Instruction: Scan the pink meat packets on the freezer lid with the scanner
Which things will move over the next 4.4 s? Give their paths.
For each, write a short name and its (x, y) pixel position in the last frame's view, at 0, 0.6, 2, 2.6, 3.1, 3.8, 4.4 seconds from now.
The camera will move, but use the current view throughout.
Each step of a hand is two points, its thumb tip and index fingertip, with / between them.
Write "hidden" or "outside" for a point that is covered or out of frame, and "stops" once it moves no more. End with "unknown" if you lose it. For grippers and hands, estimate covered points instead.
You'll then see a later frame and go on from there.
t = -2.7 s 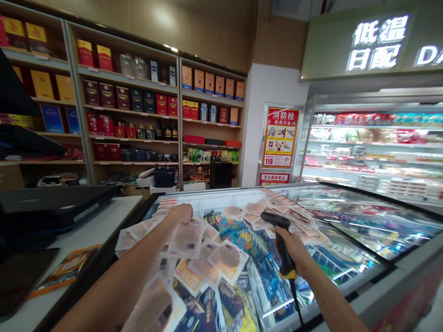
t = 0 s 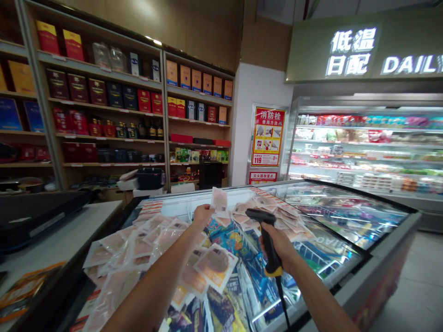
black and yellow barcode scanner: (267, 236) (257, 238) (271, 235) (268, 237) stops
pink meat packet: (219, 200) (180, 214) (162, 225) stops
pink meat packet: hidden (220, 220) (224, 220) (223, 223) (230, 218) (211, 222) (195, 225)
left hand: (213, 207)/(213, 208) (176, 217)/(174, 225) (230, 224)/(228, 220) (224, 231)/(213, 218) (225, 222)/(222, 221) unknown
right hand: (262, 223)/(261, 233) (251, 226)/(251, 236) (266, 224)/(266, 233) (263, 224)/(262, 234) (262, 225)/(261, 238) (260, 222)/(259, 232) (261, 223)/(260, 232)

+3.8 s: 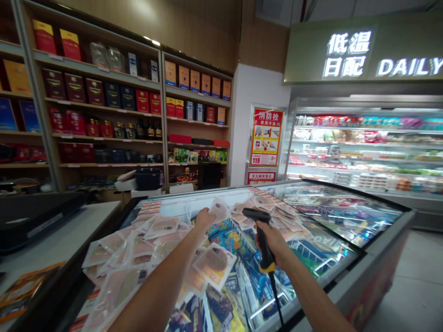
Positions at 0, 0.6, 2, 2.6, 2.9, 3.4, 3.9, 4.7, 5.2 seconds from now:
black and yellow barcode scanner: (262, 233) (264, 234) (284, 233) (286, 234) (285, 233) (282, 235) (281, 239) (271, 238) (279, 238)
pink meat packet: (210, 222) (194, 225) (199, 229) (199, 229) (199, 229) (199, 229) (199, 229) hidden hidden
pink meat packet: hidden hidden (243, 209) (241, 208) (243, 209) (248, 219) (243, 208) (199, 214) (201, 228)
right hand: (258, 221)/(257, 231) (259, 222)/(258, 231) (280, 221)/(278, 230) (282, 223)/(281, 232) (280, 222)/(278, 231) (278, 223)/(276, 231) (277, 225)/(274, 236) (267, 224)/(266, 234) (275, 226)/(273, 235)

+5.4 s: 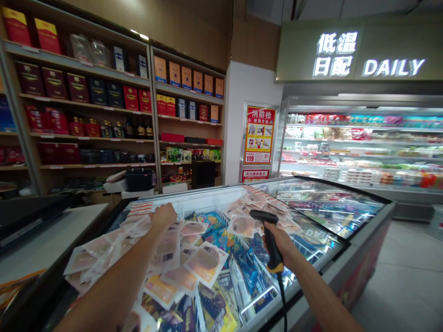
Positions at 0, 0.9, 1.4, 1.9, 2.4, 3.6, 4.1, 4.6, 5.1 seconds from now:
black and yellow barcode scanner: (269, 235) (267, 238) (257, 235) (255, 234) (254, 233) (229, 224) (210, 227) (190, 231) (188, 237)
pink meat packet: (242, 226) (227, 211) (220, 203) (213, 200) (204, 229) (179, 243) hidden hidden hidden
pink meat packet: hidden hidden hidden hidden hidden hidden (243, 216) (240, 215) (236, 227)
right hand: (266, 223)/(263, 232) (263, 226)/(262, 236) (252, 221)/(250, 231) (250, 221)/(249, 230) (249, 222)/(248, 231) (229, 211)/(224, 216) (227, 223)/(233, 217) (239, 224)/(239, 220) (240, 233)/(245, 221)

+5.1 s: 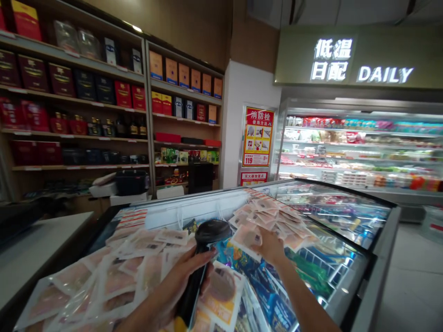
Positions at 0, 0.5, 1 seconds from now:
black and yellow barcode scanner: (201, 263) (189, 274) (181, 307)
pink meat packet: (248, 239) (248, 242) (253, 225)
left hand: (213, 251)/(215, 253) (205, 254)/(205, 262) (192, 301)/(199, 292)
right hand: (254, 246)/(257, 231) (254, 241)/(255, 237) (264, 227)/(262, 223)

